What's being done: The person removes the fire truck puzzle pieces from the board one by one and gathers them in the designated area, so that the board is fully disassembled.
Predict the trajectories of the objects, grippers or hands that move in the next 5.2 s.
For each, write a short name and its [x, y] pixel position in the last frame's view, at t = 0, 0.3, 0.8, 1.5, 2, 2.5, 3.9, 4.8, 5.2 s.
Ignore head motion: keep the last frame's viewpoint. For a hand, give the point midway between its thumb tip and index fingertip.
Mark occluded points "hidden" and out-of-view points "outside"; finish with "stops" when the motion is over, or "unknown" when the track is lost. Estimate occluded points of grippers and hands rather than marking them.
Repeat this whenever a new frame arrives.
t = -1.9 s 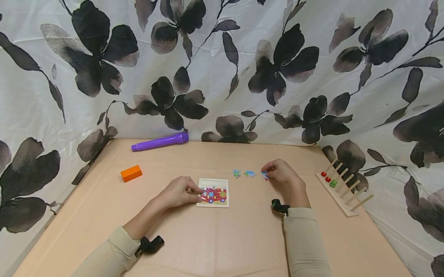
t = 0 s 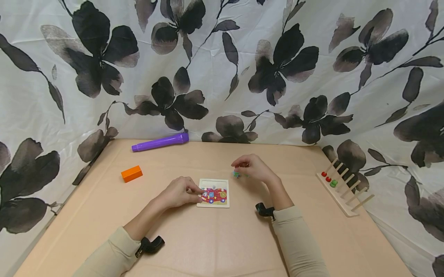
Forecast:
right hand: [233, 168] [227, 171] [218, 176] [208, 185] [206, 190] [206, 192] [205, 192] stops

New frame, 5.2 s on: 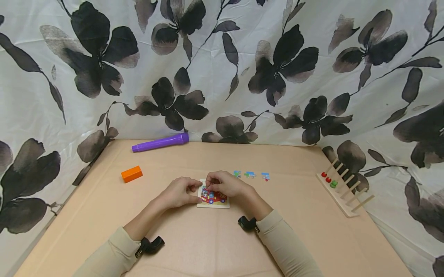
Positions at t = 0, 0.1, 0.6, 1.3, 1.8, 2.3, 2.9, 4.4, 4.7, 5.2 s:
puzzle piece with the truck's front window: [207, 191] [207, 191] [213, 185] [226, 178] [233, 177] [237, 182] [238, 184] stops
right hand: [206, 189] [206, 189] [214, 181] [226, 175] [233, 175] [236, 179] [236, 182] stops

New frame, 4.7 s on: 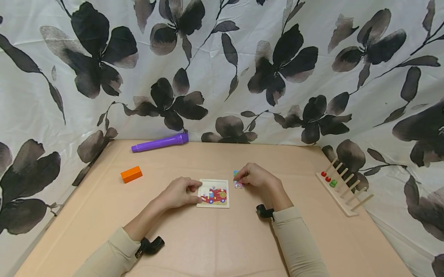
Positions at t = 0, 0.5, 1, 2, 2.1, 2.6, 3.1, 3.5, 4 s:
right hand: [236, 183] [235, 184] [234, 180] [223, 176] [222, 177] [217, 181] [212, 188] [211, 192] [211, 194]

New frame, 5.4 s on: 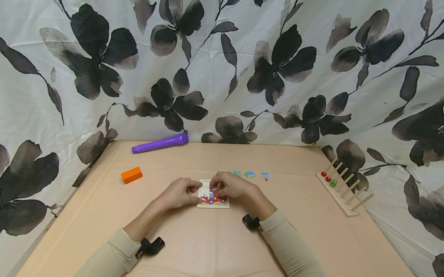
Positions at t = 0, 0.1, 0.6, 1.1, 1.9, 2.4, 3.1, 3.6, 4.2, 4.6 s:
red puzzle piece with a blue window: [213, 194] [213, 194] [214, 193] [214, 191] [216, 190] [226, 183] [237, 181] [243, 180] [248, 183] [251, 185]
right hand: [211, 194] [211, 194] [211, 193] [211, 190] [215, 187] [225, 179] [237, 178] [244, 178] [250, 180] [252, 181]

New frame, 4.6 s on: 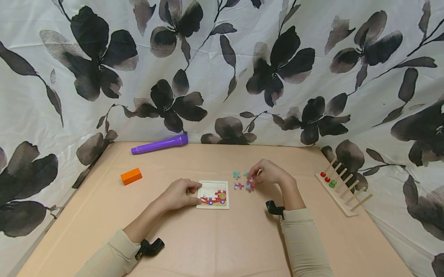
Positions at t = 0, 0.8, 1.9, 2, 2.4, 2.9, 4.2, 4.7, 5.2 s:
right hand: [251, 182] [250, 183] [249, 185] [250, 185] [250, 185] [251, 186] [246, 173] [237, 172] [229, 176]

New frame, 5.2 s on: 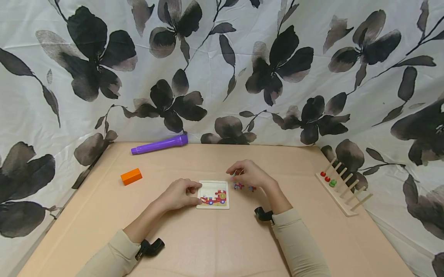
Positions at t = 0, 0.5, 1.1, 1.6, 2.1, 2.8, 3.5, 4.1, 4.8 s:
right hand: [228, 177] [223, 183] [219, 191] [217, 195] [218, 196] [218, 196] [218, 194] [218, 196] [220, 192]

